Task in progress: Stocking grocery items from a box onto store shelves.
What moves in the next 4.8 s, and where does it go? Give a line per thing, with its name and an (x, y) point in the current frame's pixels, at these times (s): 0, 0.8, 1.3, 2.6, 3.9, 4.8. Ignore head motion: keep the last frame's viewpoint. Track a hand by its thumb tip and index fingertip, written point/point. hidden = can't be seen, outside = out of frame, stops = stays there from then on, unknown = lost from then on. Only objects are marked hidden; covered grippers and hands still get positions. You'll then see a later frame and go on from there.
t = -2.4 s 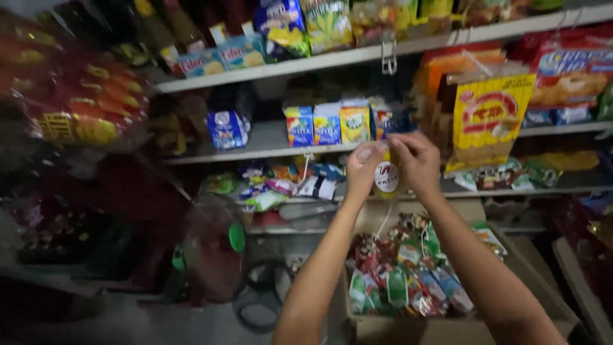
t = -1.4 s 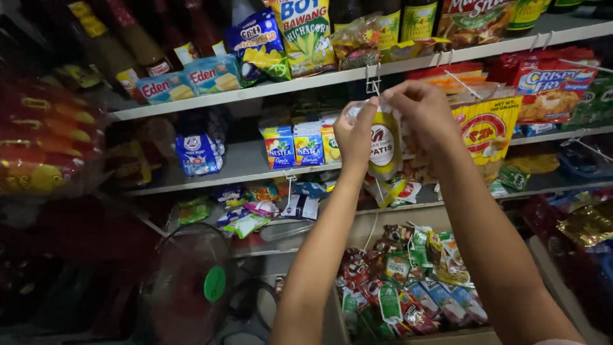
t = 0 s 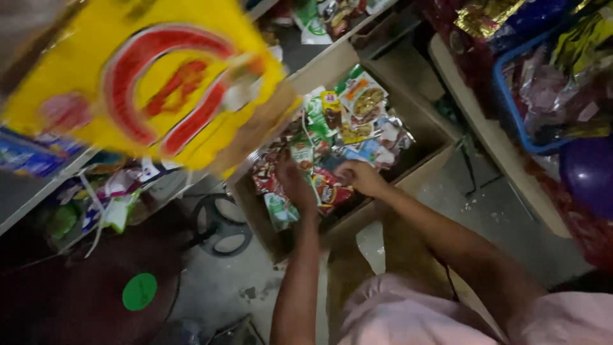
green McCormick curry mix packet: (363, 96) (365, 106) (397, 163) outside hidden hidden
McCormick caldereta mix packet: hidden hidden hidden (422, 238) (376, 184) outside
left hand: (298, 165)/(295, 162) (384, 189)/(375, 180) (374, 173)/(363, 161) outside (367, 180)/(361, 174) outside
right hand: (345, 173)/(336, 170) (373, 99)/(374, 99) (409, 153)/(409, 153) outside (387, 186)/(380, 175) outside

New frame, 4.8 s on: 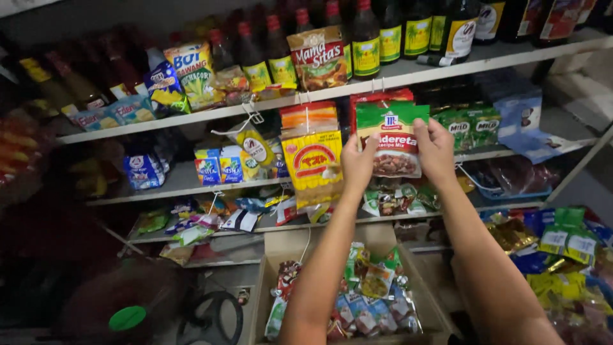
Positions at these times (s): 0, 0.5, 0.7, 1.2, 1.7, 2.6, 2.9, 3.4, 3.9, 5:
McCormick caldereta mix packet: (393, 141) (374, 130) (365, 125) hidden hidden hidden hidden hidden hidden hidden
green McCormick curry mix packet: (377, 279) (377, 279) (377, 279) (374, 243) (347, 281) (339, 141) (351, 134) (272, 144) stops
yellow Patis fish sauce pouch: hidden hidden hidden hidden (362, 284) (362, 284) (362, 284) (362, 284) hidden (211, 162)
left hand: (375, 135)/(376, 130) (358, 144)/(359, 145) (360, 186)/(360, 185) (349, 288)/(347, 286) (339, 289)/(332, 282) (349, 160)/(332, 132) (354, 167)/(339, 143) (348, 266)/(348, 256) (341, 292)/(340, 288) (180, 140)/(185, 140)
right hand: (417, 121)/(408, 125) (397, 139)/(395, 144) (385, 193)/(385, 196) (374, 254)/(375, 249) (359, 287)/(355, 283) (377, 151)/(386, 125) (382, 159)/(387, 137) (376, 252)/(373, 243) (367, 276)/(366, 265) (185, 134)/(184, 124)

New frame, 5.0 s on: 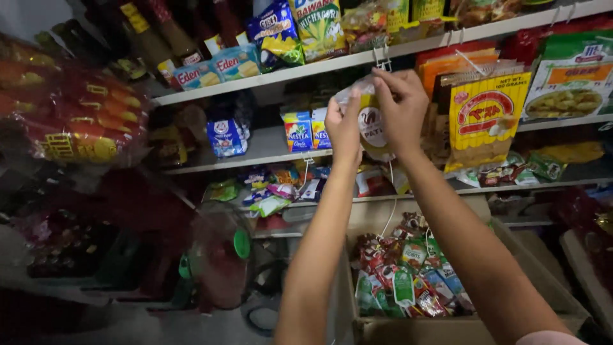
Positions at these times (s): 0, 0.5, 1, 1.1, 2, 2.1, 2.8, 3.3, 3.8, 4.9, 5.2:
yellow Patis fish sauce pouch: (374, 123) (355, 125) (369, 114) (372, 107) stops
yellow Patis fish sauce pouch: hidden hidden hidden hidden hidden hidden (498, 271) (499, 274) (500, 278) (373, 175) (358, 147)
yellow Patis fish sauce pouch: hidden hidden hidden hidden hidden hidden hidden hidden hidden (397, 213) (380, 196)
left hand: (355, 92)/(354, 93) (352, 90)/(354, 95) (371, 119)/(372, 124) (382, 135)/(384, 138) (476, 286)/(477, 284) (481, 294)/(479, 290) (481, 282)/(472, 264) (470, 294)/(474, 281) (476, 284)/(467, 276) (370, 155)/(370, 153) (356, 117)/(354, 119)
right hand: (377, 82)/(377, 69) (377, 82)/(373, 74) (406, 132)/(402, 131) (399, 145)/(400, 147) (482, 276)/(481, 280) (485, 272)/(484, 273) (458, 299)/(459, 295) (476, 293)/(484, 279) (502, 279)/(509, 279) (390, 167)/(383, 170) (375, 118)/(376, 108)

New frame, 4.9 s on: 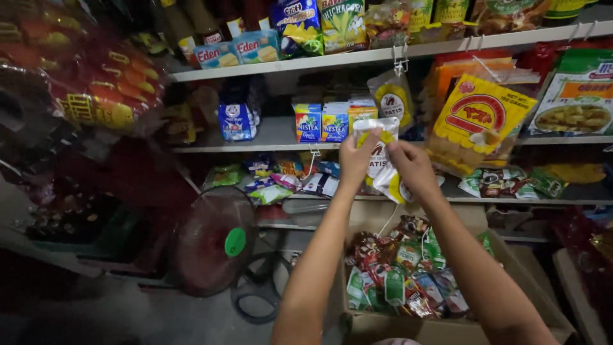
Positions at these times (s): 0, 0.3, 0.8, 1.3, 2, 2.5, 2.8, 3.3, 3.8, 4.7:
yellow Patis fish sauce pouch: (376, 151) (365, 123) (346, 102) (344, 116) (345, 101) (361, 102) (380, 109) stops
yellow Patis fish sauce pouch: (393, 186) (374, 165) (344, 129) (354, 126) (348, 117) (365, 134) (381, 162) (393, 192) (365, 169) (355, 128)
left hand: (376, 132)/(376, 132) (368, 98)/(366, 101) (346, 79)/(348, 82) (348, 82)/(349, 87) (345, 82)/(348, 87) (356, 99)/(346, 97) (387, 161)/(384, 158) (384, 172)/(384, 171) (353, 134)/(352, 133) (359, 96)/(363, 96)
right hand: (392, 146)/(385, 150) (383, 98)/(385, 90) (364, 75)/(363, 74) (372, 85)/(368, 82) (362, 79)/(363, 75) (386, 95)/(397, 88) (401, 135)/(399, 141) (398, 178)/(405, 184) (382, 136)/(378, 137) (377, 99)/(384, 91)

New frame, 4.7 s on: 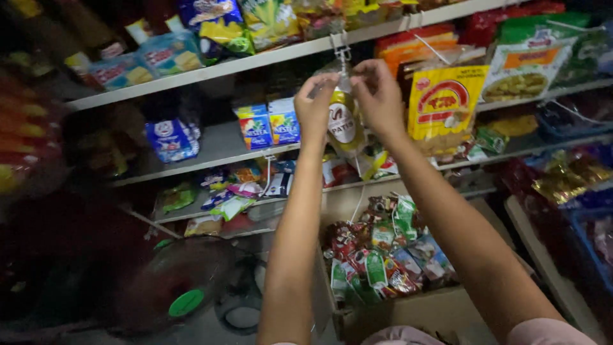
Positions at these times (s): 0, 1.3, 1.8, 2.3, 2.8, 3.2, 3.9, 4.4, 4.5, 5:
yellow Patis fish sauce pouch: (343, 120) (380, 93) stops
white wire display hook: (567, 107) (568, 106) outside hidden hidden hidden hidden outside stops
blue Coco Mama pouch: hidden (532, 221) (532, 221) (532, 221) (532, 221) (482, 192) (555, 167) outside outside outside
left hand: (332, 81)/(336, 79) (450, 216)/(448, 212) (465, 209)/(462, 205) (462, 210)/(456, 207) (443, 230)/(436, 232) (466, 240)/(448, 226) (474, 199)/(472, 199) outside outside outside
right hand: (353, 81)/(359, 71) (586, 114)/(588, 114) outside outside (454, 248)/(452, 253) (450, 240)/(447, 247) (489, 206)/(485, 203) outside outside outside

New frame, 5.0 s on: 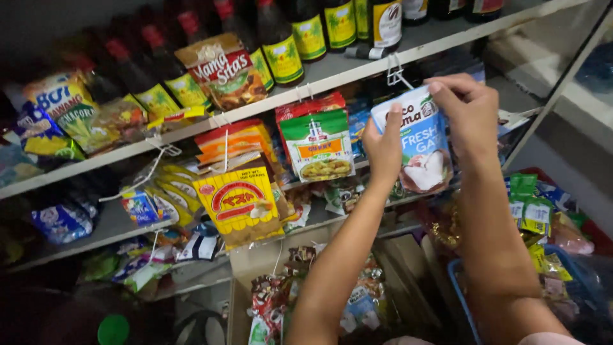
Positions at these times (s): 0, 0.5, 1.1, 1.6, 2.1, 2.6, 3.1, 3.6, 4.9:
blue Coco Mama pouch: (418, 142) (406, 135) (392, 121) (394, 109) hidden hidden hidden (397, 107) (397, 107)
blue Coco Mama pouch: (362, 307) (362, 307) (362, 307) (362, 307) (362, 307) (346, 277) (353, 294) (405, 211) (407, 129)
left hand: (396, 107)/(399, 112) (403, 111)/(405, 112) (388, 109)/(392, 112) (386, 122)/(388, 133) (357, 250)/(356, 244) (344, 288)/(338, 284) (351, 298)/(349, 286) (404, 210)/(405, 206) (401, 115)/(400, 114)
right hand: (435, 85)/(432, 81) (451, 94)/(443, 92) (430, 86)/(423, 90) (413, 122)/(418, 123) (360, 248)/(355, 243) (352, 293)/(354, 286) (365, 277)/(364, 280) (420, 196)/(418, 193) (422, 119)/(422, 119)

